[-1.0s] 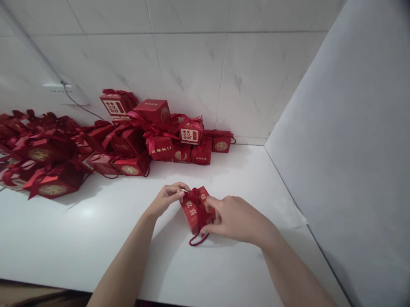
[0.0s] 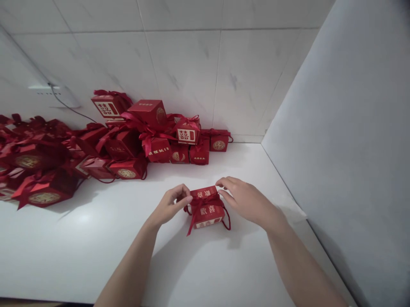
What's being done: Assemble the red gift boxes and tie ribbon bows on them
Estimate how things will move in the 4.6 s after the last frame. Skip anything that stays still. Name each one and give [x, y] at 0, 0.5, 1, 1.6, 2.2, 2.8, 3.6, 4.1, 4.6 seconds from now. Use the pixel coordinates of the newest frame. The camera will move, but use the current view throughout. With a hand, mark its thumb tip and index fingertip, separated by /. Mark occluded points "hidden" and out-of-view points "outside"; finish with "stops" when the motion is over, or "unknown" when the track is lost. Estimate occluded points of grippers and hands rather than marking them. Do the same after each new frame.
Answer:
red hexagonal gift box with ribbon bow: [207, 207] [207, 207] [203, 206] [206, 206] [203, 209] [202, 210] [197, 210] [197, 213] [197, 214]
left hand: [191, 197]/[187, 203] [193, 197]/[189, 200] [194, 198]/[193, 191] [193, 202]/[191, 203] [196, 209]/[189, 214] [194, 202]/[194, 212] [196, 201]/[199, 205] [200, 207]/[198, 208] [197, 218]/[196, 210]
right hand: [223, 189]/[217, 190] [220, 192]/[213, 197] [208, 203]/[203, 195] [211, 193]/[208, 194] [210, 191]/[212, 197] [212, 190]/[212, 198] [211, 221]/[196, 226] [204, 236]/[189, 227] [205, 212]/[212, 216]

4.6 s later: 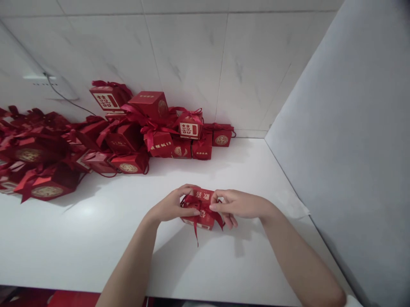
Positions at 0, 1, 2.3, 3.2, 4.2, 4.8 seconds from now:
left hand: [201, 212]/[199, 204] [201, 211]/[197, 205] [207, 204]/[204, 204] [205, 209]/[203, 208] [202, 207]/[201, 203] [197, 193]/[199, 203]
right hand: [210, 207]/[216, 211] [210, 194]/[215, 207] [209, 199]/[217, 202] [210, 198]/[217, 202] [208, 194]/[212, 199] [210, 193]/[223, 202]

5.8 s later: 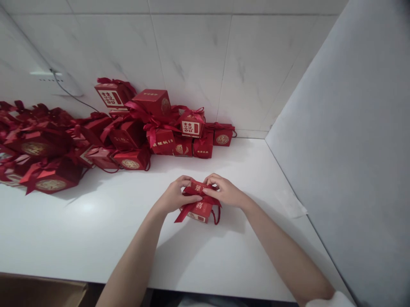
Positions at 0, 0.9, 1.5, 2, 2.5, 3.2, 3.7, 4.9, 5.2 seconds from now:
red hexagonal gift box with ribbon bow: [199, 202] [199, 198] [200, 200] [201, 204] [202, 198] [191, 193] [192, 195] [201, 206] [202, 206]
left hand: [202, 197]/[199, 193] [197, 186]/[186, 192] [197, 182]/[195, 192] [204, 199]/[199, 198] [194, 183]/[185, 194] [183, 176]/[192, 176] [188, 181]/[190, 190] [200, 195]/[196, 194] [204, 199]/[201, 199]
right hand: [204, 191]/[209, 193] [208, 177]/[211, 188] [207, 182]/[205, 191] [206, 179]/[203, 188] [209, 185]/[208, 183] [198, 212]/[194, 210] [195, 216]/[183, 219] [210, 184]/[208, 188] [209, 192]/[213, 200]

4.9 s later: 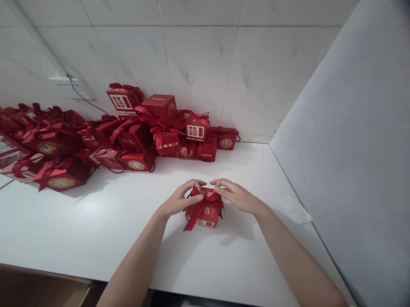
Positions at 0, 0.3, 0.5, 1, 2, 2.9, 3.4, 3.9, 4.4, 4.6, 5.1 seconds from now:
left hand: [204, 197]/[200, 196] [208, 201]/[205, 201] [208, 204]/[206, 203] [206, 195]/[203, 190] [209, 195]/[206, 185] [190, 203]/[195, 199] [190, 202]/[195, 193] [192, 204]/[197, 192] [195, 205]/[200, 192] [196, 205]/[199, 191] [201, 204]/[201, 186]
right hand: [215, 186]/[212, 190] [213, 194]/[217, 202] [210, 189]/[214, 197] [217, 181]/[216, 175] [214, 238]/[207, 246] [215, 206]/[212, 196] [214, 206]/[213, 193] [215, 205]/[216, 189] [215, 205]/[214, 192] [213, 206]/[212, 191] [212, 207]/[217, 186]

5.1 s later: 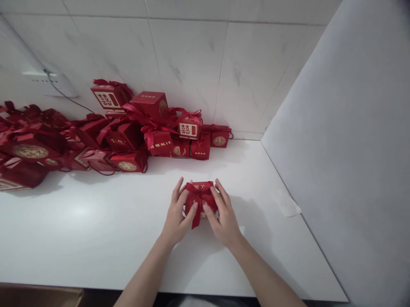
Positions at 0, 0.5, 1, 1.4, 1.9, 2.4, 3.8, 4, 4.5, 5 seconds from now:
left hand: [195, 204]/[195, 186] [191, 206]/[190, 187] [188, 199]/[192, 188] [196, 202]/[189, 185] [201, 207]/[197, 187] [199, 204]/[191, 182] [191, 205]/[186, 185] [193, 202]/[192, 186] [195, 199]/[193, 186] [194, 209]/[193, 187]
right hand: [207, 206]/[211, 185] [200, 218]/[211, 191] [198, 216]/[208, 190] [198, 215]/[210, 188] [201, 211]/[209, 188] [206, 210]/[213, 185] [218, 210]/[217, 185] [216, 204]/[217, 184] [216, 198]/[214, 184] [214, 200]/[215, 184]

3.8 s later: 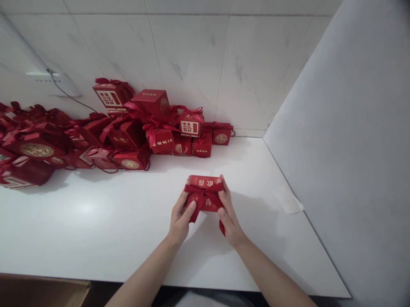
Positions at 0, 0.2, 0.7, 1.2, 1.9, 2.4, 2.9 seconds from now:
left hand: [193, 201]/[188, 182] [195, 198]/[193, 183] [196, 196]/[195, 183] [196, 205]/[195, 184] [203, 206]/[201, 186] [198, 198]/[194, 183] [190, 193]/[189, 187]
right hand: [219, 206]/[218, 181] [218, 201]/[219, 181] [217, 195]/[216, 181] [215, 197]/[217, 181] [216, 201]/[217, 183] [215, 198]/[211, 186] [221, 194]/[215, 189]

